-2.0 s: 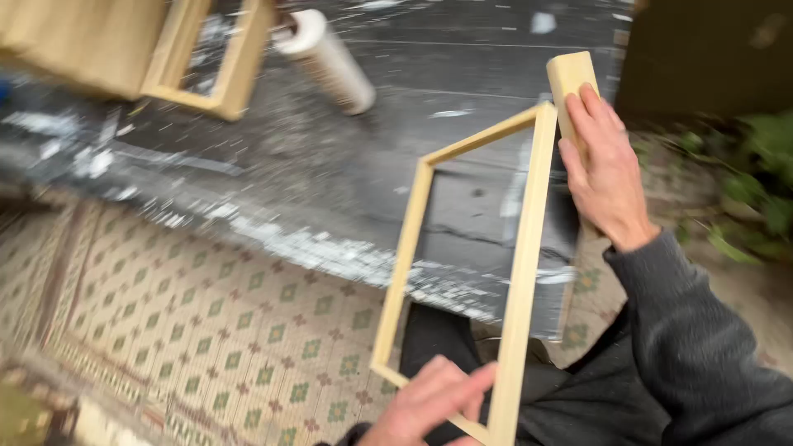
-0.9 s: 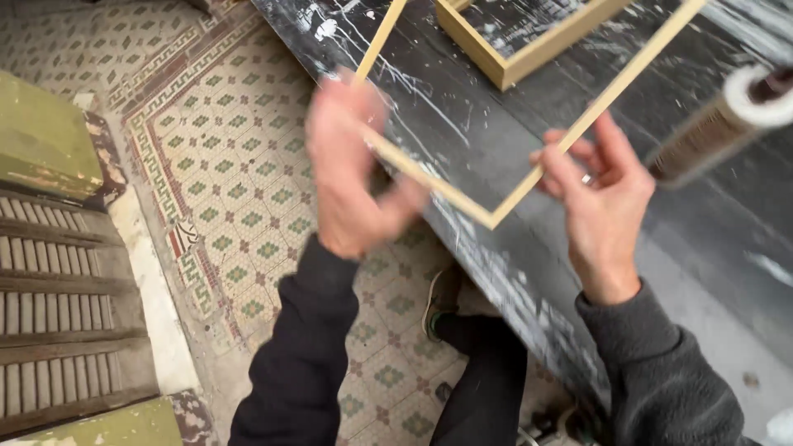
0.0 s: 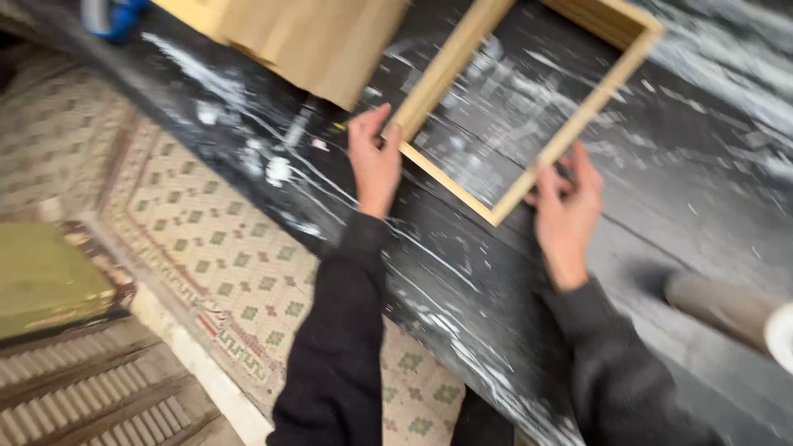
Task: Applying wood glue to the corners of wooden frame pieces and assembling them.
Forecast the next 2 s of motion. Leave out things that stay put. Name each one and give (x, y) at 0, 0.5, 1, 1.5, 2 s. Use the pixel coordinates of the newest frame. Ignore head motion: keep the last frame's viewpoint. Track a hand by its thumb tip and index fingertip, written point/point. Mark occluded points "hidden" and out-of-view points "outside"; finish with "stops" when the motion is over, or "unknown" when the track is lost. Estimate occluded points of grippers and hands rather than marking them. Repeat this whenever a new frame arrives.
rectangular wooden frame: (520, 89) (525, 69) (525, 69) (525, 69) hidden
rectangular wooden frame: (192, 12) outside (379, 147) (593, 396) (707, 439)
white glue bottle with brown nozzle: (737, 312) (737, 312) (737, 312) outside outside
left hand: (397, 124)/(391, 106) outside (415, 307)/(404, 292) outside outside
right hand: (544, 168)/(576, 142) (544, 337)/(532, 336) (749, 316)/(639, 250) outside outside

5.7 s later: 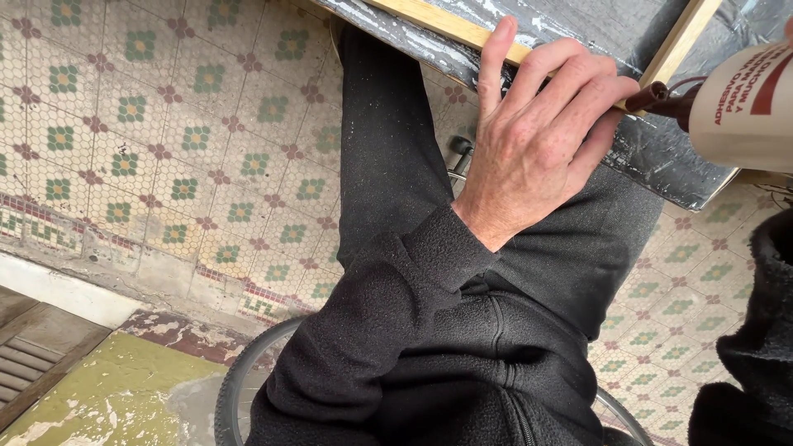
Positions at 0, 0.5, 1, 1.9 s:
rectangular wooden frame: (564, 19) (538, 14) outside outside
white glue bottle with brown nozzle: hidden hidden (769, 229) (782, 271)
left hand: (614, 114)/(630, 83) (608, 122)/(628, 94) (625, 169)/(652, 96) (639, 183)/(681, 138)

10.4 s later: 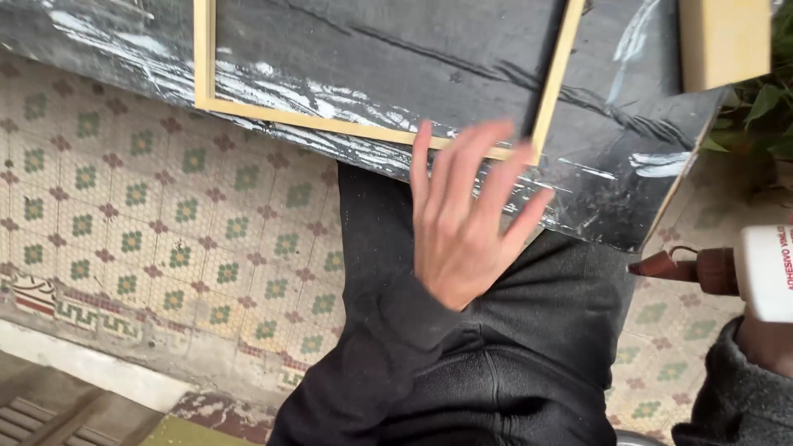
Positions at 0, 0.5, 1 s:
rectangular wooden frame: (384, 43) (411, 23) (432, 47)
left hand: (555, 195)/(547, 147) (560, 118)/(545, 29) (410, 162)/(417, 96)

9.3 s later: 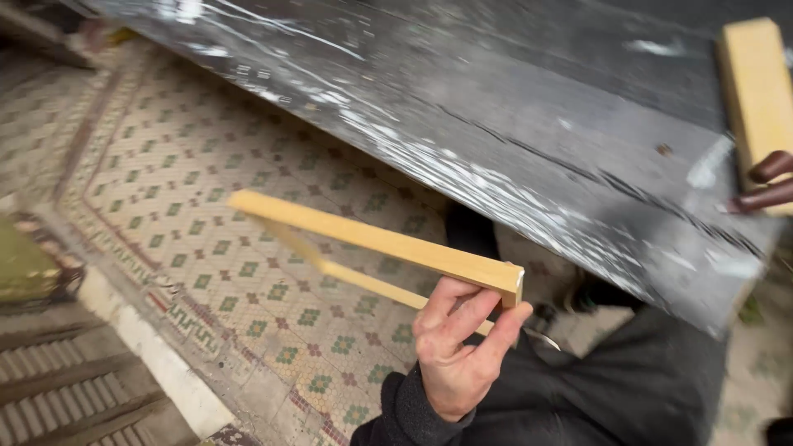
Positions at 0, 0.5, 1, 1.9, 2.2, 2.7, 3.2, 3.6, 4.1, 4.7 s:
rectangular wooden frame: (378, 260) (346, 266) (365, 254) (401, 271) (434, 272) (426, 271) (417, 273) (426, 267) stops
left hand: (522, 306)/(509, 284) (397, 285)/(373, 261) (428, 256)/(404, 232) (529, 321)/(509, 297) (561, 354)/(547, 320) (561, 352)/(545, 315) (560, 348)/(547, 314) (566, 355)/(553, 318) (577, 360)/(564, 321) (570, 361)/(558, 320)

